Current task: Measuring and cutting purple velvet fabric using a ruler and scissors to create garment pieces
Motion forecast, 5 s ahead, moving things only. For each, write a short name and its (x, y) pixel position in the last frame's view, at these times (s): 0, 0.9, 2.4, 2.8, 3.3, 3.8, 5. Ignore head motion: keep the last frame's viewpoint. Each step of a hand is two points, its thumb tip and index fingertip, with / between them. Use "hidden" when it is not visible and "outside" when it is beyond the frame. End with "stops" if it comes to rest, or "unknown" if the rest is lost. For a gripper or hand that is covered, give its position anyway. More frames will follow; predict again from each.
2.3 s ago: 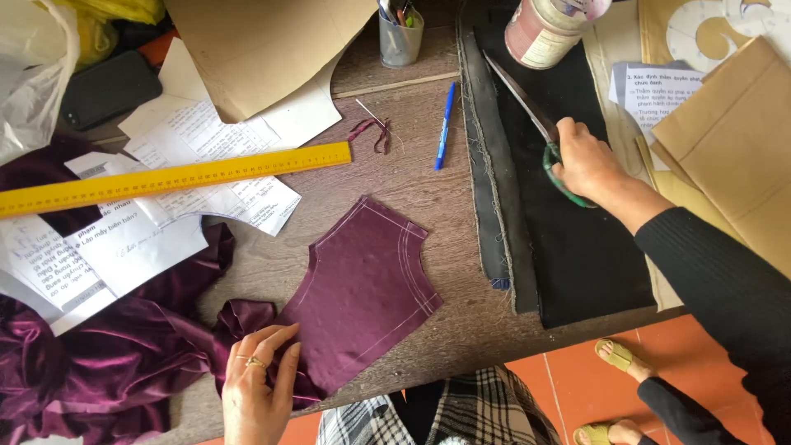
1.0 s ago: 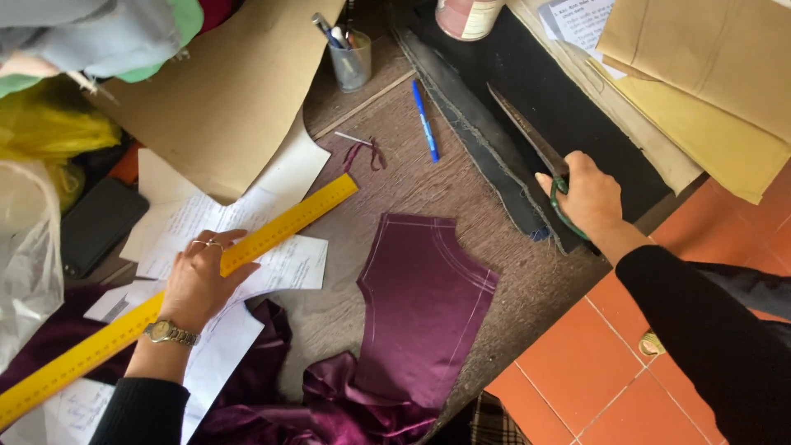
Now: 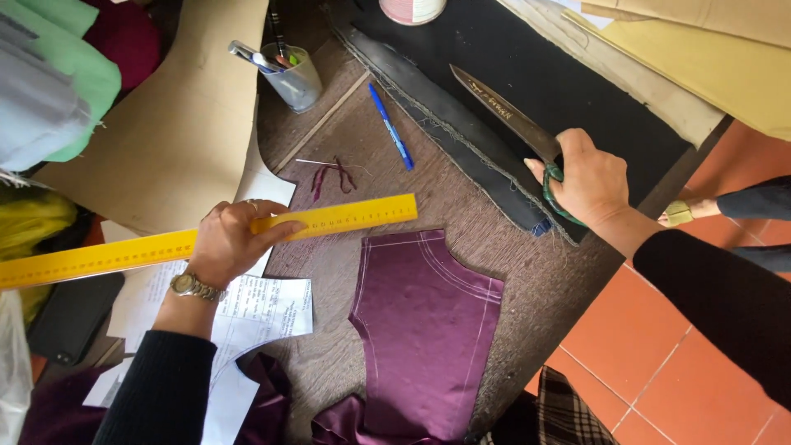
yellow ruler: (188, 245) (220, 241) (224, 247) stops
left hand: (296, 227)/(287, 218) (307, 227)/(287, 237) (312, 238)/(289, 240) stops

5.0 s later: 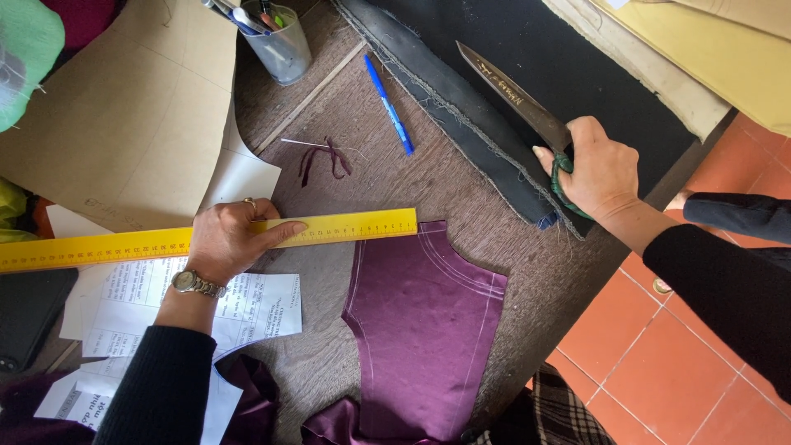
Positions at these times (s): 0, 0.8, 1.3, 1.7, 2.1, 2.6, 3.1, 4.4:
yellow ruler: (198, 241) (199, 243) (243, 231) stops
green-handled scissors: (555, 135) (551, 134) (580, 164) (643, 303) (654, 345) (636, 337) stops
left hand: (300, 228)/(275, 234) (269, 182)/(253, 175) (372, 299)/(358, 263) (388, 321)/(377, 275) (398, 323)/(392, 273) stops
right hand: (540, 153)/(570, 131) (539, 156)/(569, 130) (577, 201)/(590, 181) (712, 293)/(650, 326) (661, 343)/(681, 381) (625, 352)/(641, 367) (625, 351)/(656, 361) (621, 355)/(654, 360)

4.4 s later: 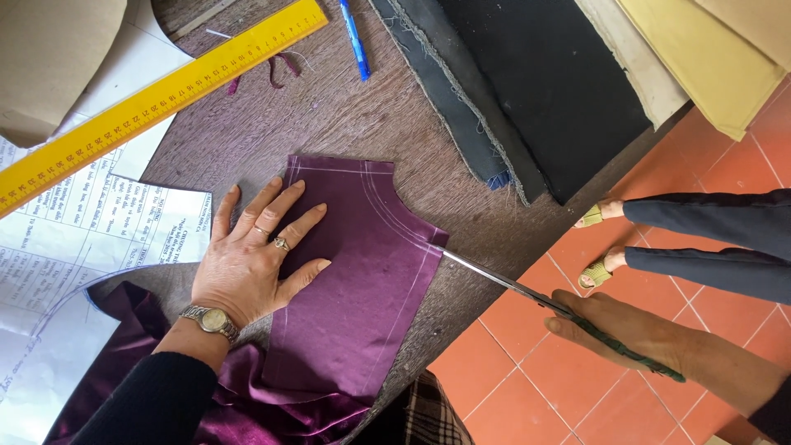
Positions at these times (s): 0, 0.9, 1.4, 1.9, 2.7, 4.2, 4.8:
green-handled scissors: (556, 309) (558, 310) (555, 306) (557, 308) (548, 305) (541, 305) (528, 305)
right hand: (544, 322)/(573, 331) (547, 322)/(573, 337) (546, 319)/(578, 333) (543, 323)/(564, 333) (533, 318)/(561, 326) (531, 322)/(563, 334) (518, 320)/(544, 332)

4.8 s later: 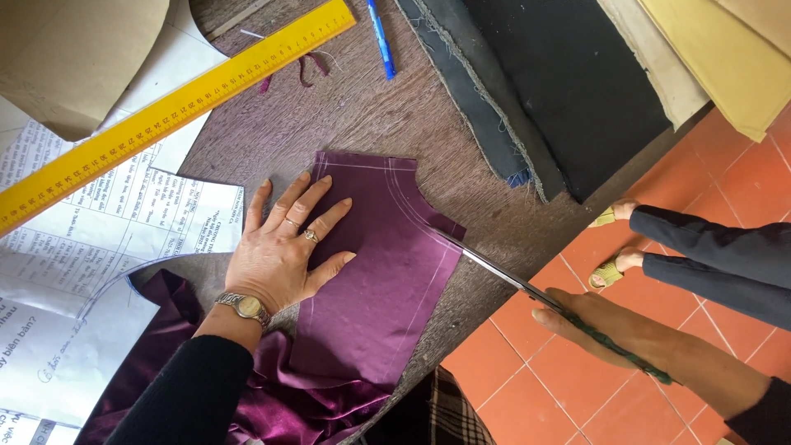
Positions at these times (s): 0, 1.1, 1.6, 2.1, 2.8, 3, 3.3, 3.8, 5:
green-handled scissors: (546, 300) (541, 302) (543, 306) (528, 306) (524, 308) (527, 312) (514, 306) (505, 309) (494, 313)
left hand: (351, 252)/(350, 200) (355, 250)/(354, 199) (353, 253)/(352, 201) (351, 254)/(350, 202) (350, 256)/(349, 202) (350, 256)/(349, 202) (351, 256)/(350, 201) (350, 255)/(348, 201) (375, 227)/(376, 172)
right hand: (536, 315)/(561, 328) (537, 317)/(560, 335) (539, 322)/(565, 339) (517, 318)/(544, 335) (514, 322)/(544, 340) (518, 326)/(549, 342) (498, 313)/(531, 334) (490, 315)/(520, 340) (484, 321)/(504, 349)

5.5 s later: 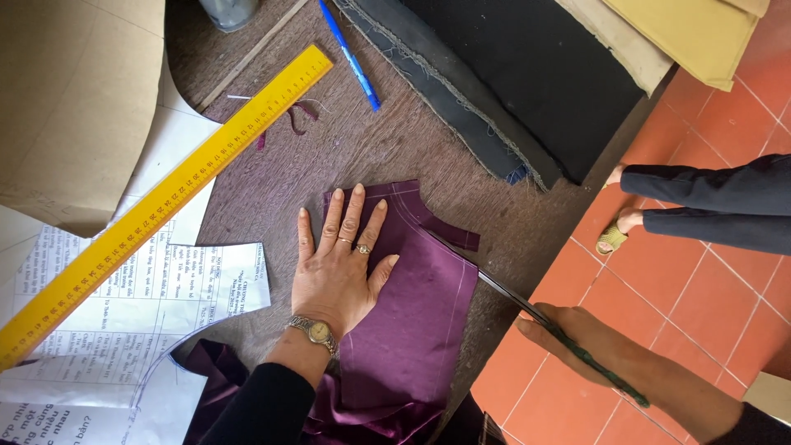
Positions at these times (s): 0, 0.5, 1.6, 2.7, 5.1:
green-handled scissors: (525, 307) (514, 305) (489, 308) (468, 314) (410, 312)
right hand: (518, 320)/(551, 339) (502, 313)/(526, 337) (478, 316)/(502, 342) (460, 318)/(487, 348) (413, 309)/(419, 345)

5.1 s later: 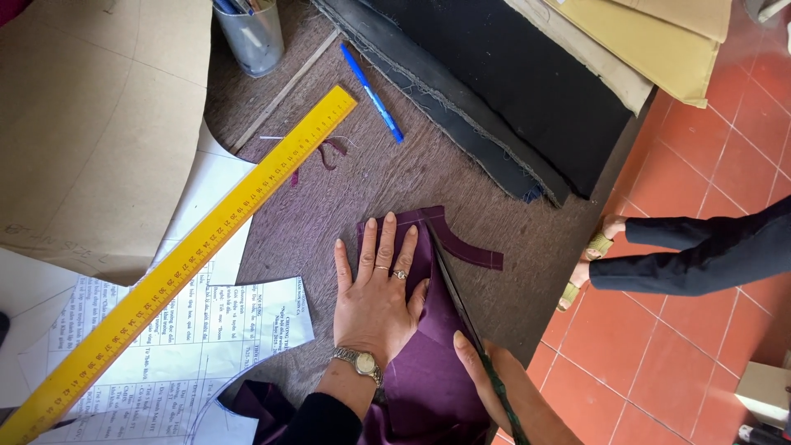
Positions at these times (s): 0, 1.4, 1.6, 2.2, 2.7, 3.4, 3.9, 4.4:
yellow ruler: (192, 253) (192, 253) (192, 253) (192, 253) (192, 253) (201, 242) (190, 233) (181, 222)
green-handled scissors: (476, 340) (612, 273) (603, 170) (585, 65) (585, 65) (585, 65) (585, 65) hidden
curved purple fabric strip: (460, 247) (460, 247) (460, 247) (460, 247) (469, 199) (346, 140) stops
left hand: (428, 281)/(414, 227) (440, 286)/(416, 231) (448, 281)/(422, 226) (446, 384)/(422, 369) (471, 379)/(458, 369) (458, 373)/(452, 365) stops
right hand: (456, 335)/(463, 370) (567, 268)/(591, 291) (572, 198)/(590, 170) (528, 163)/(512, 156) (467, 172)/(485, 170) (353, 119)/(332, 103) (320, 85)/(311, 71) (314, 79)/(292, 56)

